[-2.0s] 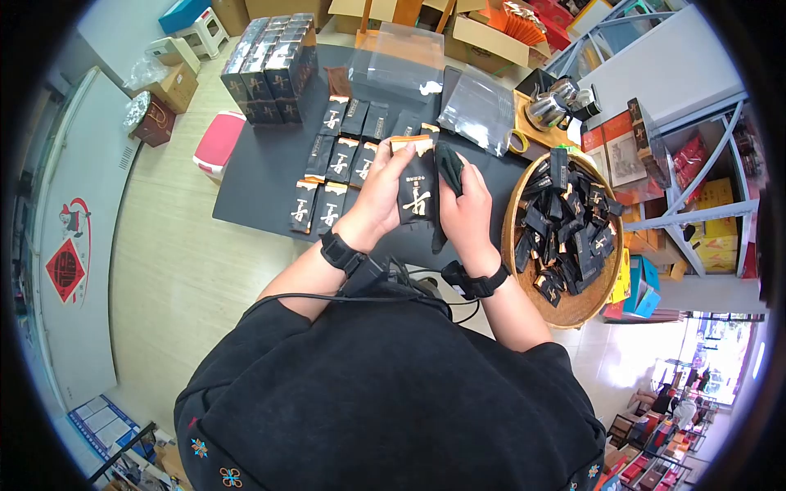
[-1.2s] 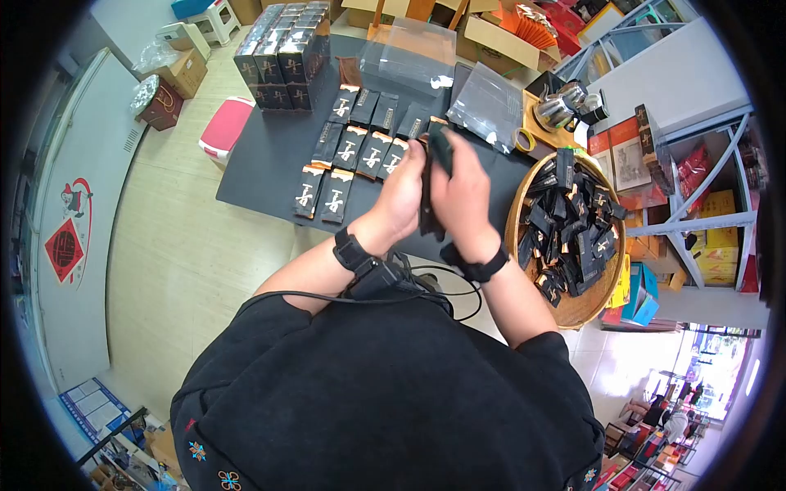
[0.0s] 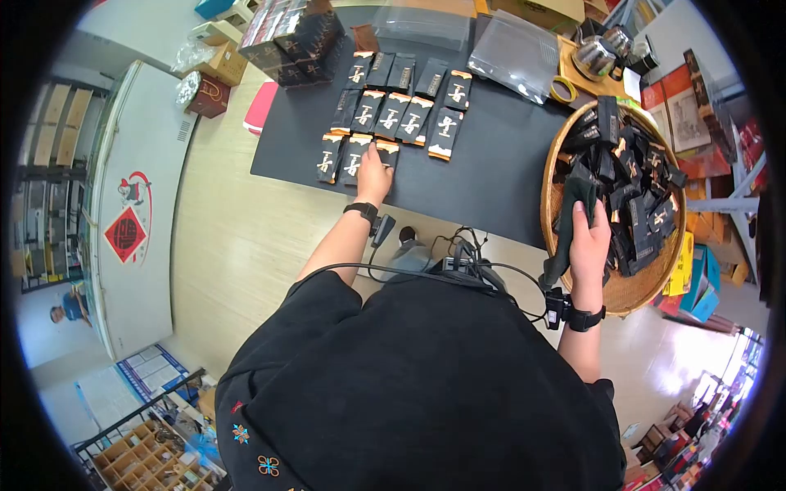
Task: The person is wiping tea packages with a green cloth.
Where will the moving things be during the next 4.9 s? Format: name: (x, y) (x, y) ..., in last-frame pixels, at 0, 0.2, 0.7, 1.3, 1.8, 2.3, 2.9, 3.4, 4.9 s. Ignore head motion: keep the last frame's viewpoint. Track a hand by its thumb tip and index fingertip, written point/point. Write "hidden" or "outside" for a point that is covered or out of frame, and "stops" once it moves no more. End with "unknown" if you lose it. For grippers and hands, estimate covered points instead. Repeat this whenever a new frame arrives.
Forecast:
dark green cloth: (572, 211) (597, 233) (627, 286) (625, 315) (641, 258) (438, 147) (400, 76) (395, 109) (400, 114)
black tea packet with orange end: hidden hidden hidden (628, 223) (629, 198) (433, 108) (336, 111) (343, 63) (364, 83)
left hand: (392, 170)/(373, 144) (396, 180)/(385, 153) (543, 161)/(542, 144) (597, 227)/(609, 229) (613, 198)/(616, 180) (411, 99)/(436, 81) (376, 92)/(401, 73) (369, 70)/(402, 55) (378, 82)/(418, 76)
right hand: (577, 202)/(577, 191) (602, 226)/(602, 216) (634, 285)/(636, 273) (630, 315)/(630, 307) (648, 258)/(651, 246) (445, 170)/(441, 125) (408, 96)/(402, 53) (406, 131)/(398, 85) (407, 139)/(403, 97)

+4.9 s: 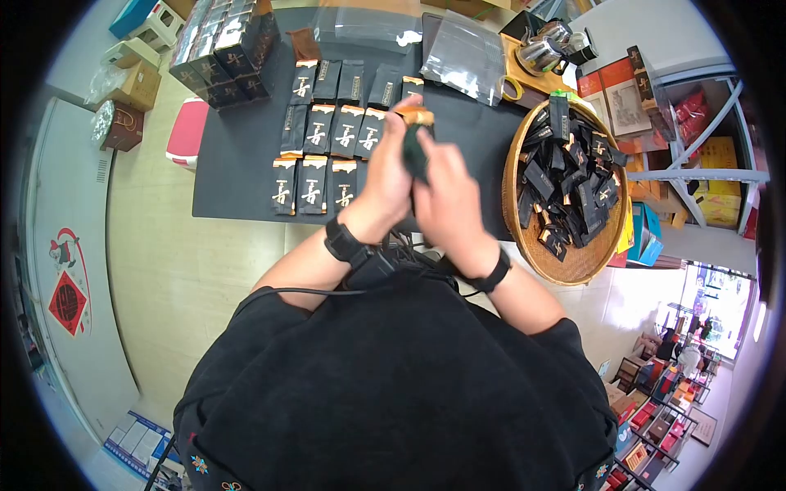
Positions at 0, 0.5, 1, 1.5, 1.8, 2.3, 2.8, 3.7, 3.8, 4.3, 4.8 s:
dark green cloth: (415, 152) (436, 156) (525, 172) (547, 201) (549, 202) (557, 216) (595, 264) (621, 245) (616, 214) (521, 128) (464, 103)
black tea packet with orange end: (418, 133) (431, 136) (339, 166) (348, 181) (338, 195) (342, 189) stops
black tea packet with orange end: (538, 179) (538, 179) (538, 179) (538, 179) (538, 179) (538, 179) (538, 179) (584, 197) (571, 202) (488, 162) (441, 155)
left hand: (383, 112)/(419, 102) (405, 113)/(439, 103) (352, 171)/(333, 155) (326, 186)/(310, 188) (333, 212)/(326, 219) (340, 203)/(341, 217) (593, 194)/(589, 186) (599, 207)/(606, 195) (596, 214)/(600, 194) (499, 148)/(514, 141) (443, 122)/(457, 109)
right hand: (422, 178)/(421, 134) (444, 173)/(447, 131) (530, 164)/(523, 154) (553, 195)/(548, 187) (555, 196)/(550, 188) (565, 211)/(561, 197) (602, 262)/(602, 251) (625, 246)/(626, 235) (618, 217)/(625, 203) (518, 147)/(525, 118) (462, 120)/(467, 85)

